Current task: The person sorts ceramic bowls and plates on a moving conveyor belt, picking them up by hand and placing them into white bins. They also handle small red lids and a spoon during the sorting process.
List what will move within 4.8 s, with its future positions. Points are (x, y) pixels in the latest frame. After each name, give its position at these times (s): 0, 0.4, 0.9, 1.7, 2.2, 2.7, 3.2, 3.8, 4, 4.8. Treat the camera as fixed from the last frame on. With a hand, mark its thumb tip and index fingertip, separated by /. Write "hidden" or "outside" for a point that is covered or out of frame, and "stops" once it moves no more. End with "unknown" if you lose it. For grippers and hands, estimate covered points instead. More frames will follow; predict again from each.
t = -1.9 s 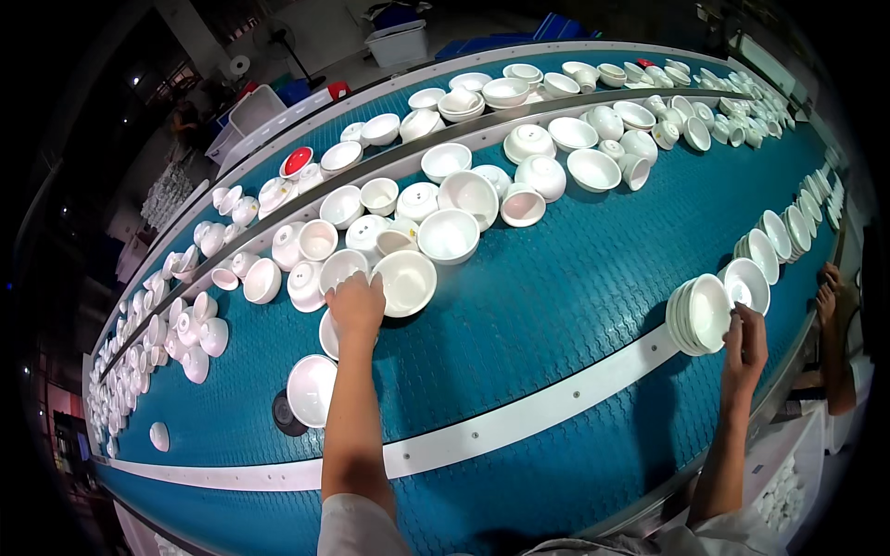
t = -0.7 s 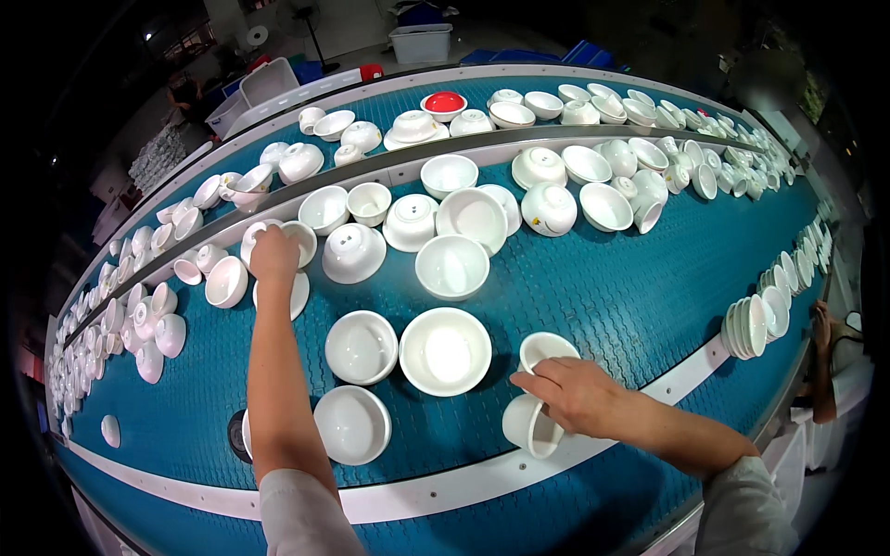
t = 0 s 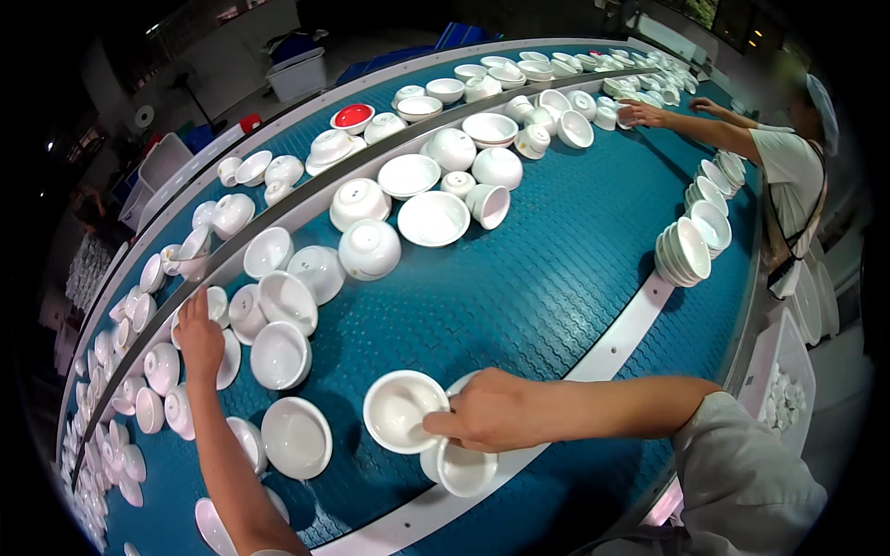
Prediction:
white cup with yellow mark: (405, 411) (732, 414) (778, 465) hidden hidden hidden hidden hidden hidden hidden
small white cup: (462, 466) (727, 494) (789, 472) hidden hidden hidden hidden hidden hidden hidden
small white cup: (188, 327) hidden hidden (745, 470) hidden hidden hidden hidden hidden hidden
white cup with blue base mark: hidden hidden hidden hidden (487, 217) (316, 247) (491, 327) (404, 467) (412, 486) (322, 482)
small white cup: hidden hidden hidden hidden hidden (244, 315) (244, 315) (236, 317) (288, 389) (427, 416)
small white cup: hidden hidden hidden hidden (429, 195) (429, 195) (429, 195) (429, 195) (429, 195) (333, 321)
left hand: (206, 323)/(201, 289) (173, 410)/(162, 405) (638, 523)/(615, 552) (751, 497)/(753, 486) (646, 431)/(645, 407) (324, 252)/(298, 232) (457, 318)/(456, 296) (227, 329)/(217, 313) (272, 397)/(271, 380) (259, 331)/(284, 334)
right hand: (456, 434)/(447, 425) (732, 474)/(734, 452) (784, 461)/(784, 463) (756, 473)/(732, 459) (620, 415)/(615, 411) (738, 381)/(738, 376) (480, 344)/(459, 334) (424, 477)/(400, 465) (432, 472)/(414, 466) (385, 443)/(354, 418)

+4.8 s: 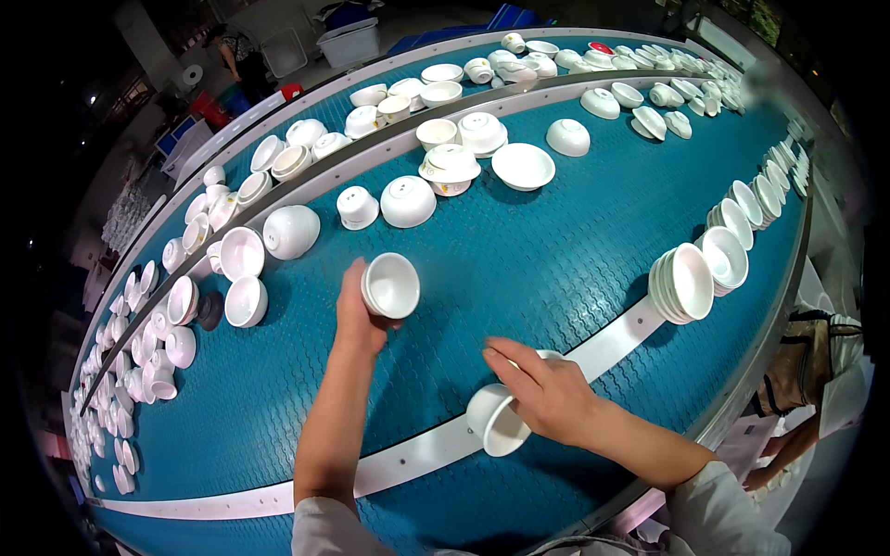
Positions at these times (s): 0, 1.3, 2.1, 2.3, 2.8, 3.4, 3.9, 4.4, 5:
white cup with blue base mark: (498, 420) outside outside hidden hidden hidden hidden hidden hidden
small white cup: (549, 364) (438, 445) hidden hidden hidden hidden hidden hidden hidden
small white cup: (391, 285) (483, 417) hidden hidden hidden hidden hidden hidden hidden
white ceramic bowl: hidden hidden (175, 503) (185, 497) (421, 435) (431, 458) stops
shallow white dish: hidden hidden hidden hidden (125, 330) (148, 319) (165, 462) (218, 523) (218, 523)
wide-rimmed white bowl: hidden hidden hidden hidden (137, 331) (146, 329) (112, 539) stops
white ceramic bowl: hidden (185, 316) (185, 316) (185, 316) (185, 316) (185, 316) (185, 316) (140, 428) (138, 458)
wide-rimmed white bowl: (449, 163) (449, 163) (449, 163) (449, 163) (449, 163) (449, 163) (449, 163) (230, 264) (320, 519)
left hand: (358, 259)/(388, 267) (282, 272)/(266, 234) (162, 514)/(169, 498) (170, 512)/(178, 496) (337, 430)/(348, 431) (176, 322)/(160, 294) (161, 453)/(162, 430) (131, 445)/(124, 448) (122, 470)/(125, 474)
right hand: (513, 389)/(493, 355) (432, 516)/(419, 493) outside outside (675, 543)/(687, 522) (641, 541)/(659, 521) (253, 379)/(224, 339) (205, 304)/(191, 276) (251, 505)/(248, 486)

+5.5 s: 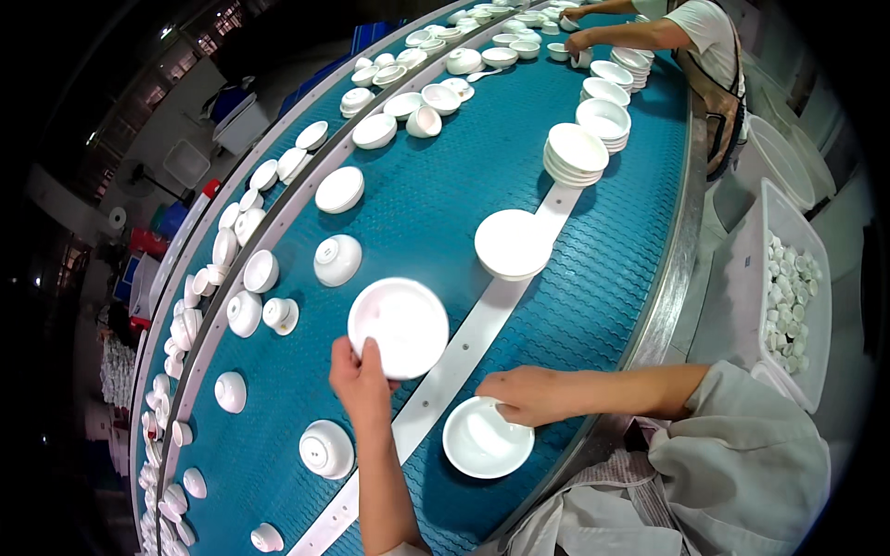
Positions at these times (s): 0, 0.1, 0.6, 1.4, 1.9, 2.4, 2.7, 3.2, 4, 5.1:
shallow white dish: (488, 436) (546, 408) (657, 329) hidden hidden hidden hidden hidden hidden hidden
wide-rimmed white bowl: (325, 449) (325, 449) (325, 449) (267, 534) (244, 537) (493, 241) (576, 113) stops
white ceramic bowl: (398, 328) (467, 270) (487, 237) (562, 211) (562, 211) (562, 211) hidden hidden hidden hidden
wide-rimmed white bowl: (512, 242) (512, 242) (493, 246) hidden hidden hidden hidden hidden hidden hidden
small pinkish-white cup: hidden hidden (308, 224) (308, 224) (308, 224) (308, 224) (308, 224) (371, 270) (626, 204) (752, 336)
deep white bowl: hidden hidden hidden (373, 130) (373, 130) (373, 130) (373, 130) (373, 130) (345, 184) (374, 389)
left hand: (367, 343)/(371, 349) (434, 280)/(432, 287) (493, 240)/(483, 241) (285, 532)/(252, 532) (257, 535)/(247, 529) (478, 227)/(466, 203) (409, 232)/(380, 220) (335, 317)/(333, 310) (345, 179)/(329, 177) (393, 379)/(392, 384)
right hand: (504, 407)/(483, 398) (579, 383)/(563, 367) (680, 331)/(680, 324) (683, 305)/(681, 298) (716, 268)/(713, 255) (675, 279)/(671, 269) (673, 287)/(666, 276) (655, 244)/(646, 227) (639, 218)/(613, 211) (758, 338)/(751, 343)

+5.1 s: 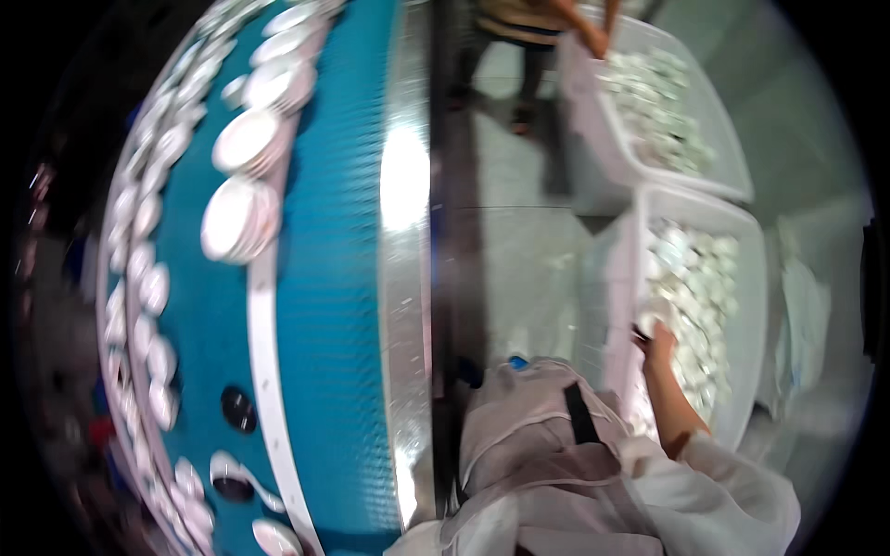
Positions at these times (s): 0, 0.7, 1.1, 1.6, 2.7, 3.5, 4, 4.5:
red and black lid: (232, 486) (231, 489) (245, 526) (324, 520) (291, 510) (501, 332) outside hidden
red and black lid: (238, 409) (238, 409) (238, 409) (238, 409) (319, 488) (498, 335) hidden hidden
white ceramic spoon: (261, 491) (261, 491) (261, 491) (279, 519) (275, 510) hidden hidden (250, 451)
deep white bowl: (277, 538) (277, 538) (277, 538) (277, 538) (277, 538) (260, 499) (249, 466) (244, 489)
left hand: (284, 538)/(288, 527) (241, 489)/(216, 494) (247, 535)/(234, 523) (288, 532)/(277, 531) (279, 519)/(278, 520) (282, 479)/(281, 487) (261, 462)/(254, 459) (217, 496)/(201, 494)
right hand: (661, 321)/(653, 319) (652, 254)/(647, 244) (320, 487)/(302, 468) (322, 504)/(316, 496) (285, 476)/(278, 467) (515, 318)/(516, 311) (431, 9)/(417, 2) (267, 455)/(263, 442)

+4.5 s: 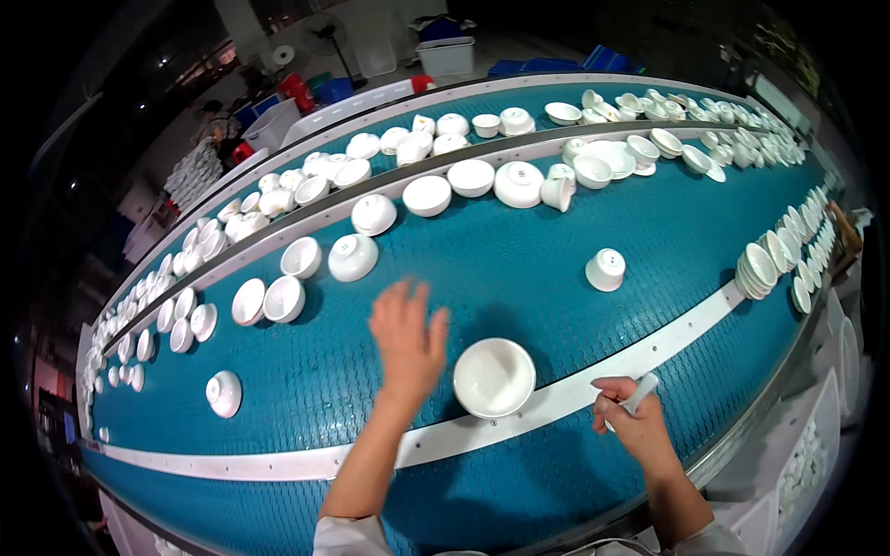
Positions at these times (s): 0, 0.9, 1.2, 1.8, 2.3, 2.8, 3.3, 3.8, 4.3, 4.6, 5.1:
white ceramic spoon: (636, 398) (590, 289) stops
deep white bowl: (494, 377) (494, 377) (290, 427) (430, 361) (608, 319) (699, 312) (724, 322) (724, 322) (724, 322) (724, 322) (729, 290)
small white bowl: hidden (453, 443) (514, 486) (634, 546) (758, 489) hidden hidden hidden hidden hidden hidden
nested white bowls: hidden hidden hidden hidden hidden hidden (542, 145) (469, 167) (805, 232) (810, 224) (825, 213)
left hand: (435, 323)/(423, 292) (440, 489)/(445, 476) (299, 407)/(280, 378) (406, 359)/(410, 354) (619, 325)/(608, 312) (697, 334)/(686, 339) (559, 254)/(546, 258) (443, 193)/(438, 195) (756, 241)/(748, 240) (778, 222)/(767, 225) (738, 273)/(726, 274)
right hand: (593, 407)/(589, 391) (465, 439)/(464, 408) (530, 479)/(533, 452) (662, 544)/(666, 523) (764, 494)/(760, 489) (700, 405)/(698, 400) (770, 415)/(766, 410) (801, 373)/(810, 367) (815, 335)/(821, 318) (817, 322)/(819, 308) (815, 312)/(813, 302)

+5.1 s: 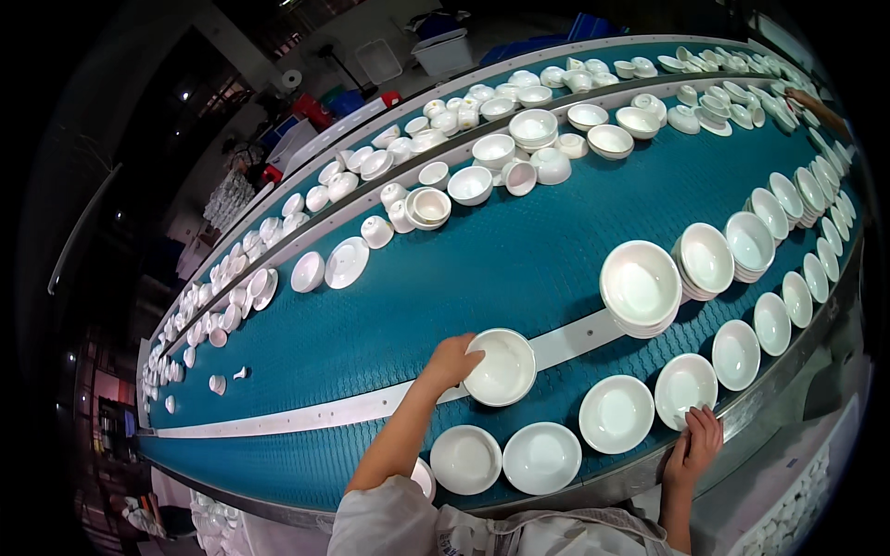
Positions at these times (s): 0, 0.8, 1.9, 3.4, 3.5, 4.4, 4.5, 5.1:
deep white bowl: (499, 367) (368, 502) (286, 431) hidden hidden hidden hidden hidden
white ceramic bowl: (307, 271) (307, 271) (245, 402) hidden hidden hidden hidden hidden
white plate with yellow motif: (346, 263) (346, 263) (346, 263) (308, 302) (306, 303) (277, 343) (275, 349) (254, 405)
left hand: (482, 355)/(479, 350) (337, 520)/(339, 503) (261, 433)/(273, 431) (216, 522)/(215, 526) (207, 514)/(205, 516) (193, 478)/(198, 481) stops
right hand: (690, 436)/(690, 419) (500, 435)/(480, 420) (259, 422)/(250, 418) (262, 354)/(253, 342) (260, 354)/(252, 343) (211, 376)/(216, 368) (209, 382)/(214, 375) (187, 427)/(191, 422)

